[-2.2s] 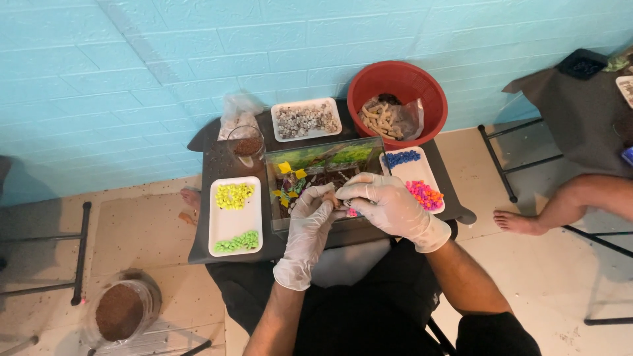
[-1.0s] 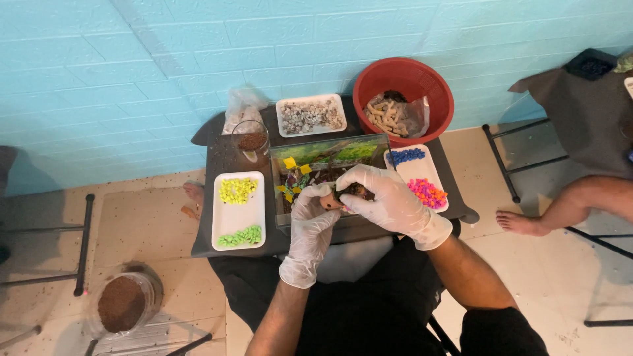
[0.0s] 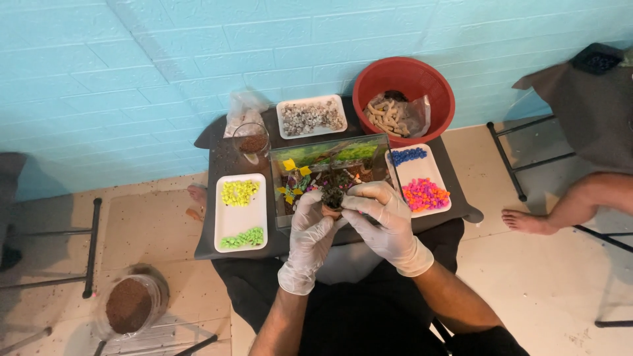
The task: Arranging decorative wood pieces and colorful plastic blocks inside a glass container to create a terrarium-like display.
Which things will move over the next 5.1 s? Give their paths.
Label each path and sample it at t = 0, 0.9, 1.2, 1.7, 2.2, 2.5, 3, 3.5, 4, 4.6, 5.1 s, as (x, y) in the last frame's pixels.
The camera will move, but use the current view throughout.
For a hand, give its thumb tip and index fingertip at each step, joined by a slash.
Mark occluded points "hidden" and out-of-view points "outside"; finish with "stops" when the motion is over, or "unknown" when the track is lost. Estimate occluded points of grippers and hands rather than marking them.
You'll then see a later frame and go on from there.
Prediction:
small terracotta pot: (332, 209) (340, 217) (337, 213) (336, 215) (340, 221) (340, 223) (344, 225) (345, 222) (348, 224) (348, 232) (352, 239)
clump of dark green moss: (335, 192) (353, 198) (338, 198) (344, 198) (342, 202) (348, 205) (347, 204) (348, 201) (350, 203) (346, 213) (353, 218)
left hand: (333, 218)/(322, 196) (350, 225)/(345, 210) (340, 223)/(331, 201) (340, 224)/(331, 201) (342, 229)/(333, 202) (343, 229)/(335, 204) (347, 232)/(340, 204) (354, 233)/(344, 201) (354, 236)/(350, 203) (351, 239)/(343, 203) (353, 242)/(352, 217)
right hand: (341, 207)/(344, 204) (346, 213)/(354, 206) (352, 210)/(354, 199) (343, 220)/(341, 211) (348, 221)/(352, 208) (351, 227)/(349, 219) (352, 225)/(359, 209) (356, 222)/(351, 214) (358, 223)/(356, 217) (352, 240)/(359, 216) (352, 243)/(363, 220)

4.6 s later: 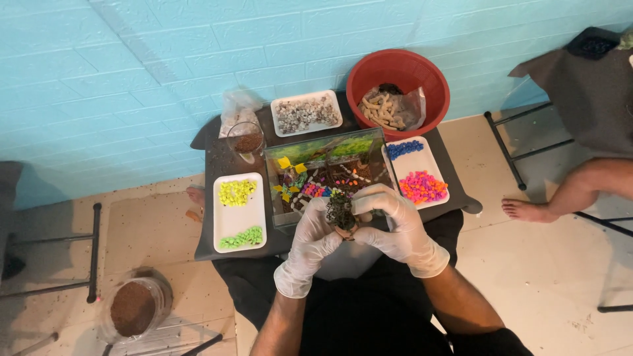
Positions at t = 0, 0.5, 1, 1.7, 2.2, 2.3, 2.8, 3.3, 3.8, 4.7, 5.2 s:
small terracotta pot: (344, 229) (347, 237) (348, 239) (345, 234) (336, 229) (337, 229) (336, 227) (332, 225) (335, 225) (328, 218) (333, 220)
clump of dark green moss: (341, 211) (348, 215) (350, 221) (345, 212) (334, 211) (338, 206) (345, 206) (340, 206) (357, 211) (344, 203) (341, 207)
left hand: (347, 236)/(338, 200) (349, 240)/(347, 214) (349, 245)/(350, 219) (339, 234)/(337, 206) (323, 222)/(333, 201) (323, 221)/(334, 202) (326, 215)/(335, 202) (323, 212)/(341, 197) (323, 212)/(344, 194) (314, 205)/(339, 195) (322, 207)/(348, 193)
right hand: (348, 237)/(354, 213) (349, 240)/(358, 217) (352, 242)/(356, 228) (342, 245)/(355, 220) (348, 235)/(360, 208) (350, 233)/(356, 208) (353, 216)/(361, 201) (349, 227)/(357, 208) (343, 222)/(345, 201) (367, 209)/(351, 188) (348, 214)/(336, 188)

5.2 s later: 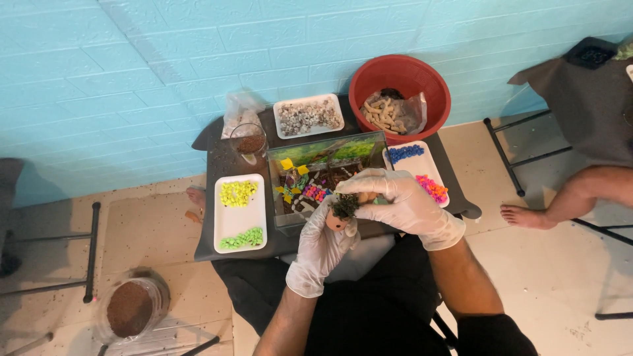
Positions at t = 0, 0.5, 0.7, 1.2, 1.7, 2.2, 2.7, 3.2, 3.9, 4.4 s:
small terracotta pot: (336, 221) (338, 221) (338, 220) (338, 219) (340, 214) (343, 210) (345, 205) (343, 204) (339, 195) (340, 190)
clump of dark green moss: (345, 207) (347, 209) (350, 206) (354, 206) (354, 199) (356, 195) (359, 195) (362, 194) (355, 184) (357, 181)
left hand: (325, 207)/(351, 194) (329, 206)/(353, 194) (328, 206)/(353, 193) (329, 203)/(351, 200) (333, 199)/(346, 197) (334, 202)/(345, 190) (344, 206)/(347, 192) (348, 206)/(340, 192) (352, 196)/(338, 180) (357, 190)/(343, 175)
right hand: (352, 213)/(341, 187) (355, 209)/(338, 199) (352, 215)/(332, 195) (350, 212)/(332, 206) (349, 210)/(335, 201) (353, 203)/(336, 195) (350, 200)/(338, 195) (350, 197)/(344, 194) (347, 192)/(338, 181) (347, 189)/(343, 175)

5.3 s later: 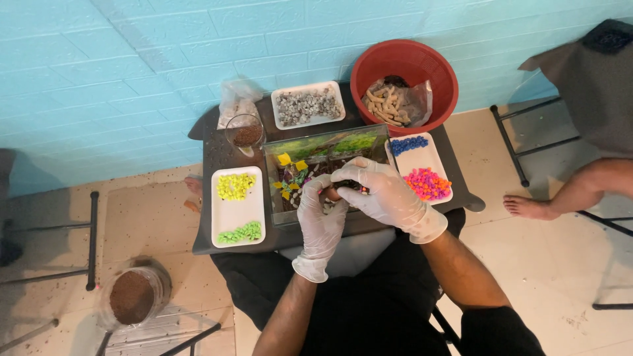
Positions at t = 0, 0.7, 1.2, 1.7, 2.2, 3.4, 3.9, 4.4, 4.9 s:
clump of dark green moss: (347, 185) (359, 190) (359, 192) (362, 193) hidden hidden hidden hidden hidden
left hand: (345, 193)/(329, 182) (354, 201)/(338, 181) (357, 206)/(344, 183) (358, 206)/(343, 185) (360, 206)/(346, 185) (337, 186)/(345, 166) (352, 202)/(359, 188) (347, 212)/(352, 196) (343, 214)/(353, 202)
right hand: (338, 187)/(334, 178) (353, 194)/(341, 187) (352, 194)/(342, 190) (360, 193)/(340, 184) (359, 193)/(344, 191) (366, 153)/(364, 147) (370, 148)/(368, 144) stops

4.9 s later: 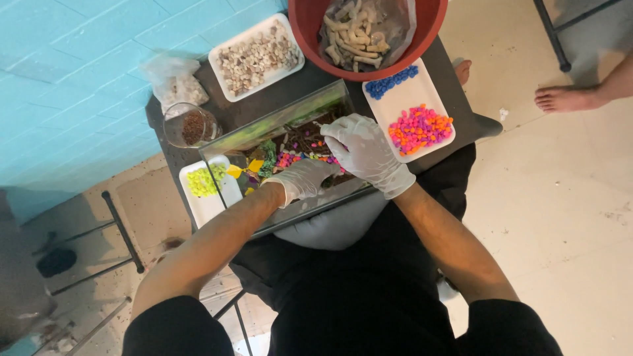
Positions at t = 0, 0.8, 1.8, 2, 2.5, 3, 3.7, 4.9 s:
left hand: (326, 194)/(336, 175) (325, 188)/(340, 177) (325, 187)/(342, 175) (333, 187)/(343, 175) (328, 184)/(338, 176) (330, 182)/(333, 166) (266, 175)/(262, 162) (244, 163)/(245, 150)

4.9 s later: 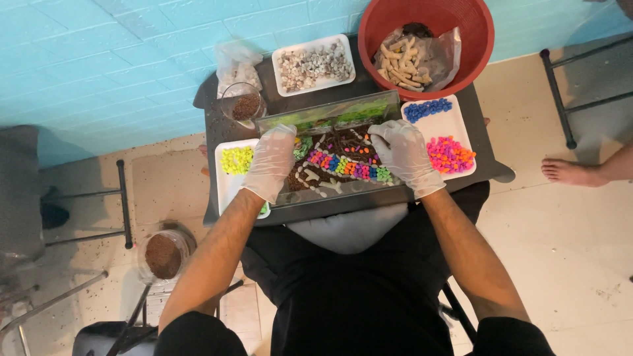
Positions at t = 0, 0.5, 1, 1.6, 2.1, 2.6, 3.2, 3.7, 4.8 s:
left hand: (287, 144)/(291, 133) (286, 142)/(288, 133) (291, 136)/(287, 136) (289, 144)/(288, 135) (281, 138)/(282, 138) (280, 141)/(281, 135) (286, 143)/(287, 134) (295, 143)/(303, 126) (317, 158)/(321, 150)
right hand: (371, 135)/(369, 131) (371, 136)/(369, 132) (370, 136)/(369, 131) (370, 137)/(368, 133) (370, 137)/(368, 133) (372, 136)/(369, 132) (371, 136)/(368, 131) (370, 137)/(368, 132) (412, 69)/(420, 61)

